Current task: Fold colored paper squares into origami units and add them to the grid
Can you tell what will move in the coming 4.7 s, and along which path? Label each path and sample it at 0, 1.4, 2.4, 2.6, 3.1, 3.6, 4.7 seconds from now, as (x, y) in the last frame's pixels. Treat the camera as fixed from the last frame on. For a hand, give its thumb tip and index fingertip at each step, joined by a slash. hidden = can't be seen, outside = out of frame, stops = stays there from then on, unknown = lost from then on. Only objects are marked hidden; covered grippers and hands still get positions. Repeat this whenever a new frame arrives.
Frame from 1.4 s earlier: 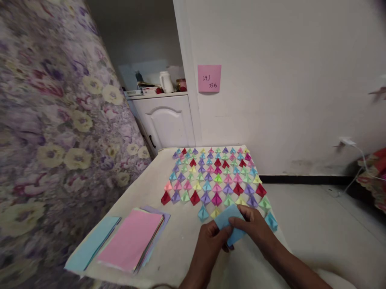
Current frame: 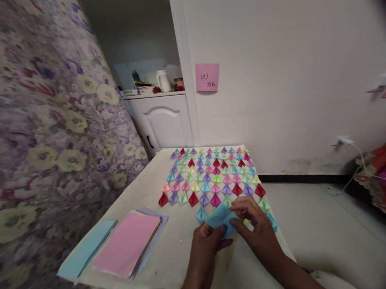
left hand: (227, 225)/(227, 219) (228, 227)/(227, 219) (228, 226)/(228, 220) (228, 227)/(228, 221) (226, 225)/(229, 221) (223, 224)/(230, 225) (212, 218)/(222, 218)
right hand: (234, 220)/(232, 212) (233, 220)/(231, 218) (233, 221)/(230, 210) (233, 221)/(232, 219) (231, 221)/(232, 225) (235, 226)/(225, 227) (228, 237)/(220, 238)

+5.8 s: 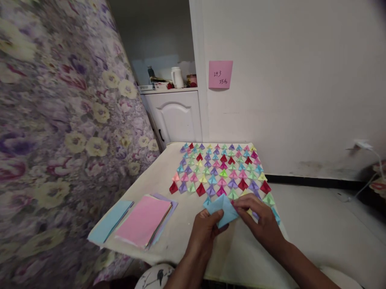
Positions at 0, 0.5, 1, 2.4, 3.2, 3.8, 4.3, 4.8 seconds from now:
light blue origami paper: (223, 210) (227, 212) (228, 213) (237, 207) (235, 210) (240, 218) (241, 224) (231, 209)
left hand: (224, 210)/(225, 207) (231, 213)/(230, 210) (228, 208)/(231, 211) (239, 221)/(234, 229) (238, 219)/(236, 221) (241, 226)/(240, 226) (241, 232)/(242, 231) (234, 216)/(232, 219)
right hand: (239, 213)/(233, 210) (232, 215)/(235, 219) (231, 217)/(230, 216) (238, 209)/(238, 212) (235, 213)/(233, 214) (233, 215)/(237, 217) (233, 215)/(235, 216) (234, 212)/(231, 213)

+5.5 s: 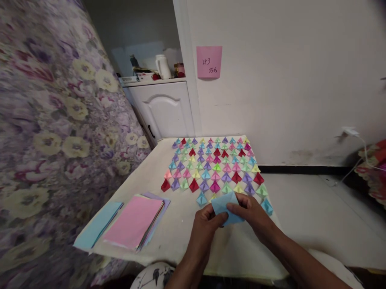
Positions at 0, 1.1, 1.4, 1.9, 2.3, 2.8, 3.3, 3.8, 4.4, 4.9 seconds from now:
light blue origami paper: (227, 208) (229, 214) (227, 215) (220, 210) (218, 208) (223, 210) (225, 210) (225, 212) (224, 217) (220, 210)
left hand: (228, 214)/(229, 211) (229, 215)/(224, 199) (229, 215)/(224, 199) (222, 210)/(216, 208) (221, 209)/(215, 206) (222, 208)/(220, 206) (219, 206)/(222, 204) (217, 204)/(220, 211) (218, 206)/(216, 216) (229, 215)/(228, 219)

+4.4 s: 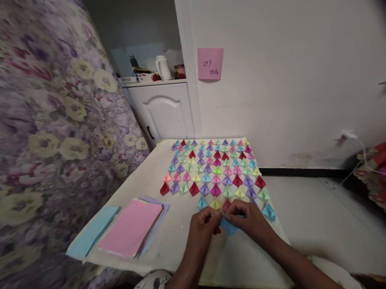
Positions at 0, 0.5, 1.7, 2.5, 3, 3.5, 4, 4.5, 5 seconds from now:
light blue origami paper: (227, 223) (224, 216) (224, 213) (226, 213) (224, 210) (226, 213) (227, 212) (226, 218) (227, 217)
left hand: (222, 211)/(220, 222) (233, 221)/(231, 225) (228, 217)/(228, 219) (227, 224)/(229, 214) (225, 213)/(227, 215) (226, 213)/(223, 217) (226, 213)/(224, 217) (223, 210)/(224, 221) (224, 211)/(223, 220)
right hand: (228, 216)/(231, 220) (230, 212)/(231, 213) (234, 212)/(233, 212) (230, 221)/(226, 222) (234, 215)/(237, 223) (232, 216)/(234, 224) (231, 213)/(235, 221) (232, 219)/(234, 226) (232, 218)/(226, 204)

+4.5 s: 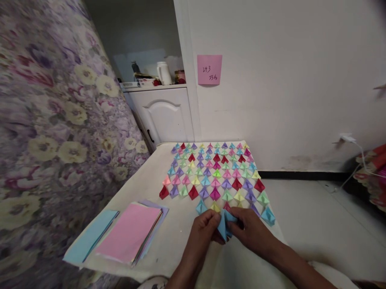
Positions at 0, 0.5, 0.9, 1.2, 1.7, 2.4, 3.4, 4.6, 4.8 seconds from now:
light blue origami paper: (225, 222) (226, 221) (227, 218) (226, 217) (227, 220) (226, 219) (222, 213) (224, 221) (222, 221)
left hand: (222, 213)/(223, 225) (223, 215)/(222, 224) (222, 214)/(221, 224) (222, 215)/(221, 224) (227, 219)/(228, 226) (229, 221)/(230, 227) (227, 218)/(227, 224) (222, 216)/(222, 224) (217, 214)/(218, 224)
right hand: (231, 223)/(233, 230) (231, 222)/(225, 207) (225, 223)/(228, 224) (224, 218)/(228, 222) (227, 215)/(234, 220) (229, 215)/(233, 212) (225, 217)/(227, 217) (224, 225)/(226, 228) (223, 226)/(228, 229)

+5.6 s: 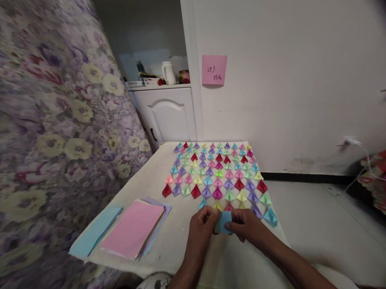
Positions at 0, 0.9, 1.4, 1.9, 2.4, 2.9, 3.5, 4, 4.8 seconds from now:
light blue origami paper: (224, 222) (222, 211) (221, 212) (221, 213) (225, 216) (227, 217) (229, 218) (228, 218) (226, 214)
left hand: (218, 211)/(216, 223) (223, 214)/(223, 219) (224, 213)/(224, 220) (225, 216)/(225, 220) (233, 221)/(232, 222) (233, 221)/(233, 224) (230, 217)/(235, 223) (223, 217)/(231, 225) (222, 211)/(227, 221)
right hand: (227, 226)/(228, 230) (225, 222)/(229, 226) (224, 223)/(228, 226) (230, 219)/(230, 212) (231, 216)/(233, 212) (231, 219)/(230, 216) (228, 216)/(232, 219) (233, 219)/(228, 222) (235, 216)/(231, 213)

